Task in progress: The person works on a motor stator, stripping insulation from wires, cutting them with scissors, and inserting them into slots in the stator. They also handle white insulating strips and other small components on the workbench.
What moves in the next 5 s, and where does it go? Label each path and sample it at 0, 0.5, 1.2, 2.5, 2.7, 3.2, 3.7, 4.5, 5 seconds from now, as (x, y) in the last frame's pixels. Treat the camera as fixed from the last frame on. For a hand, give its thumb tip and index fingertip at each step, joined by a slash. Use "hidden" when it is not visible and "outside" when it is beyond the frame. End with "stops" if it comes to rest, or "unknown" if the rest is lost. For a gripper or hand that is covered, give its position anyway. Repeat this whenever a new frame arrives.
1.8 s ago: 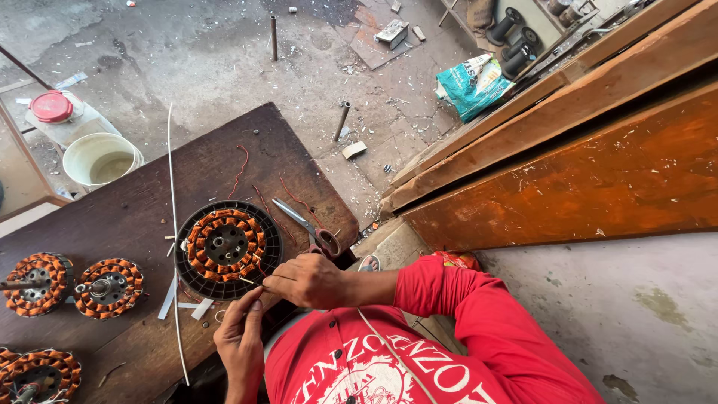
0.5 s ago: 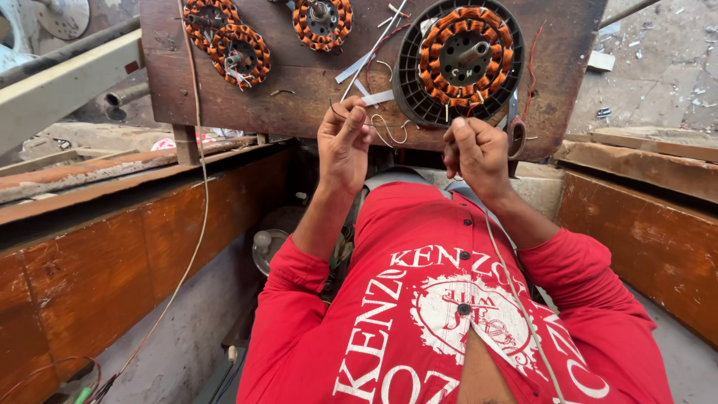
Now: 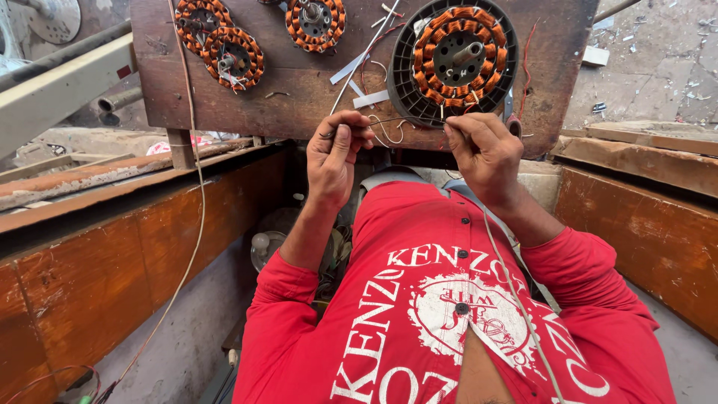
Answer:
thin red lead wire: (404, 120) (454, 115) (454, 115) (454, 115) (454, 115) (454, 115) (454, 115) hidden hidden
thin black lead wire: hidden hidden hidden (529, 135) (534, 135) (509, 178) (503, 268) (475, 175) (465, 141)
left hand: (345, 128)/(355, 117) (328, 128)/(344, 113) (381, 156)/(381, 154) (519, 129)/(520, 133) (523, 137)/(529, 129) (523, 214)/(545, 209) outside (504, 347)/(508, 343) (453, 135)/(453, 121)
right hand: (448, 126)/(454, 117) (520, 86)/(515, 87) (483, 33)/(491, 38) (536, 145)/(519, 146) (536, 145)/(522, 146) (526, 117)/(515, 122) (482, 99)/(487, 94) (462, 124)/(477, 105) (459, 135)/(477, 114)

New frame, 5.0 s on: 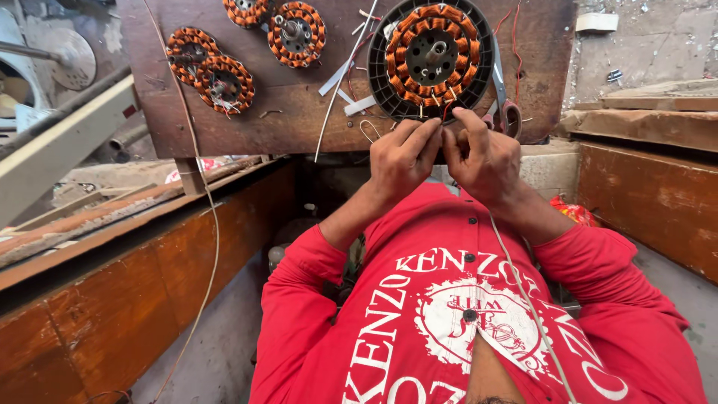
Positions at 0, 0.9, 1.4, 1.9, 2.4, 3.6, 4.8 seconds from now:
thin black lead wire: (451, 140) (451, 126) (453, 131) (454, 163) (449, 165) hidden hidden
left hand: (438, 136)/(435, 122) (428, 134)/(441, 115) (430, 136)/(443, 117) (431, 140)/(444, 119) (428, 137)/(440, 118) (426, 127)/(427, 125) (409, 130)/(409, 115)
right hand: (445, 134)/(459, 111) (450, 123)/(448, 129) (452, 128)/(455, 126) (455, 128)/(456, 132) (453, 127)/(456, 126) (438, 137)/(439, 126) (475, 71)/(504, 38)

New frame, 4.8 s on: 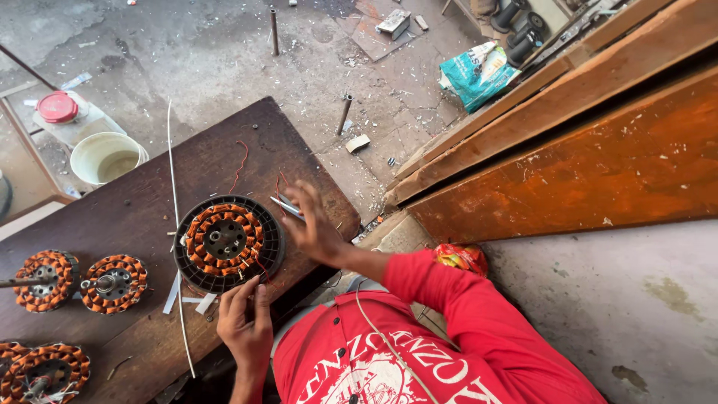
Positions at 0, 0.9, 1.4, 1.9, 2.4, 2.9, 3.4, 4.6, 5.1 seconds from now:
scissors with reddish-brown handles: (292, 210) (292, 210) (292, 210) (292, 210) (292, 210) (292, 210) hidden (337, 224) (318, 244)
long white insulating sleeve: (177, 236) (177, 236) (177, 236) (177, 236) (177, 236) (177, 236) (177, 236) (211, 280) (196, 294)
thin black lead wire: hidden hidden hidden (262, 284) (238, 297) (231, 293) (226, 296) (249, 300) (249, 300)
left hand: (261, 290)/(254, 279) (265, 290)/(263, 279) (263, 292)/(262, 281) (257, 323)/(260, 303) (190, 366)/(184, 338) (170, 333)/(173, 328) (174, 333)/(178, 317) (210, 354)/(212, 355) (190, 363)/(186, 360)
right hand: (286, 224)/(289, 199) (270, 279)/(276, 279) (268, 277)/(274, 288) (270, 279)/(271, 271) (278, 268)/(277, 268) (276, 262)/(279, 262) (269, 269)/(269, 263) (340, 239)/(340, 215) (325, 293)/(306, 268)

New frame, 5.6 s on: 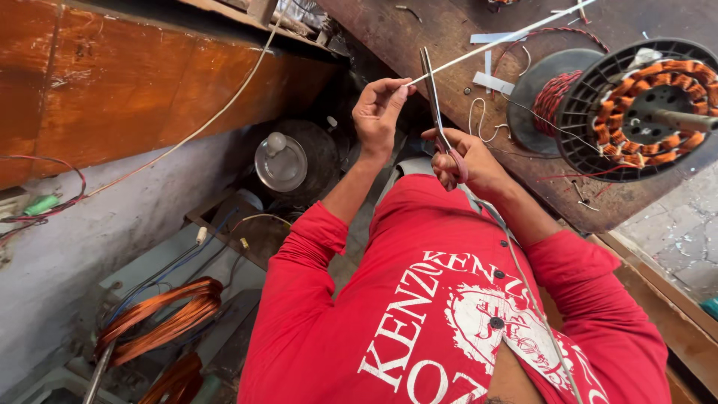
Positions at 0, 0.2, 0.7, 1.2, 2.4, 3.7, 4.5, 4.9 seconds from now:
scissors with reddish-brown handles: (438, 121) (433, 121) (423, 118) (435, 125) (454, 134) (435, 163) (452, 162) (455, 158)
long white insulating sleeve: (499, 42) (485, 45) (480, 54) (474, 69) (452, 81) (452, 96) stops
short white sleeve piece: hidden hidden hidden hidden hidden hidden (402, 104) (427, 116)
left hand: (403, 92)/(398, 79) (409, 93)/(404, 71) (397, 85)/(403, 76) (406, 90)/(412, 87) (417, 109)/(421, 116) (408, 136)/(416, 134) (405, 109)/(408, 110) (423, 121)/(428, 123)
right hand: (437, 164)/(427, 140) (433, 161)/(422, 140) (427, 129)/(409, 125) (442, 145)/(422, 141) (449, 154)/(465, 147) (426, 189)/(434, 165) (445, 188)/(449, 166) (441, 180)/(455, 158)

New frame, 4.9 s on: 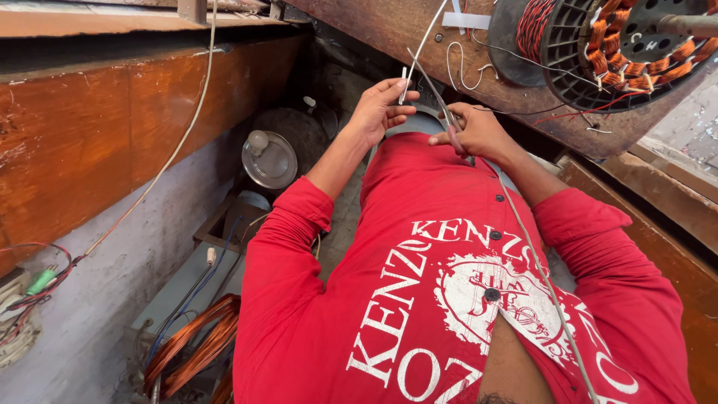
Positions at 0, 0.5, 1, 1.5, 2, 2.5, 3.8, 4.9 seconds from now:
scissors with reddish-brown handles: (447, 112) (436, 110) (417, 102) (425, 6) stops
long white insulating sleeve: (423, 43) (416, 37) outside stops
thin red lead wire: (592, 110) (592, 110) (592, 110) (592, 110) (592, 110) (592, 110) (610, 151) (632, 144)
thin black lead wire: (527, 112) (527, 112) (527, 112) (527, 112) (527, 112) hidden (586, 234) (694, 236)
medium-length white sleeve piece: hidden hidden hidden (392, 71) (597, 350) (541, 167) hidden outside
short white sleeve piece: (404, 76) (390, 79) (379, 79) hidden hidden hidden hidden (688, 220)
left hand: (400, 83)/(406, 83) (386, 86)/(392, 76) (374, 84)/(384, 72) (390, 84)/(390, 55) (493, 98)/(514, 47) (518, 130)/(532, 108) (580, 170)/(625, 168) (636, 230)/(648, 225)
right hand: (431, 144)/(444, 116) (425, 132)/(426, 119) (408, 130)/(407, 109) (405, 78)/(406, 60) (591, 315)/(574, 302) (537, 173)/(530, 167) (572, 204)/(571, 197) (713, 237)/(705, 219)

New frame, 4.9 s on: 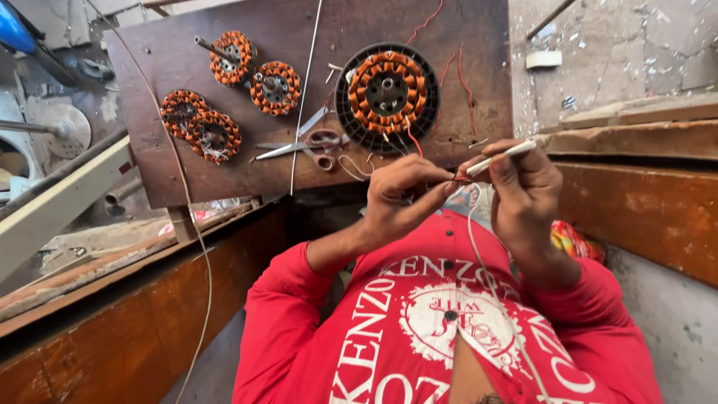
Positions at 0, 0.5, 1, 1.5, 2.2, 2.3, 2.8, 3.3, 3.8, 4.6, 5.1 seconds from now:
medium-length white sleeve piece: (510, 153) (516, 181) (502, 182) (523, 165) (506, 175) (499, 176) (485, 165) (483, 168) (502, 163) (503, 161) (494, 163)
short white sleeve piece: (478, 167) (480, 181) (473, 182) (485, 172) (471, 172) (469, 175) (461, 173) (457, 175) (479, 177) (473, 171) (470, 173)
left hand: (446, 196)/(447, 188) (447, 187)/(448, 181) (454, 191)/(451, 184) (450, 182)/(447, 173) (450, 182)/(449, 172) (449, 182)/(448, 172) (447, 184)/(448, 177) (437, 180)/(440, 176) (446, 183)/(449, 180) stops
right hand: (499, 166)/(488, 159) (500, 181)/(498, 169) (486, 181)/(487, 172) (505, 170)/(499, 161) (488, 176)/(485, 165) (482, 178)/(481, 167) (467, 177)/(464, 169) (469, 173)/(464, 162) (492, 168)/(483, 160) (488, 165)/(486, 156) (479, 167)/(478, 158)

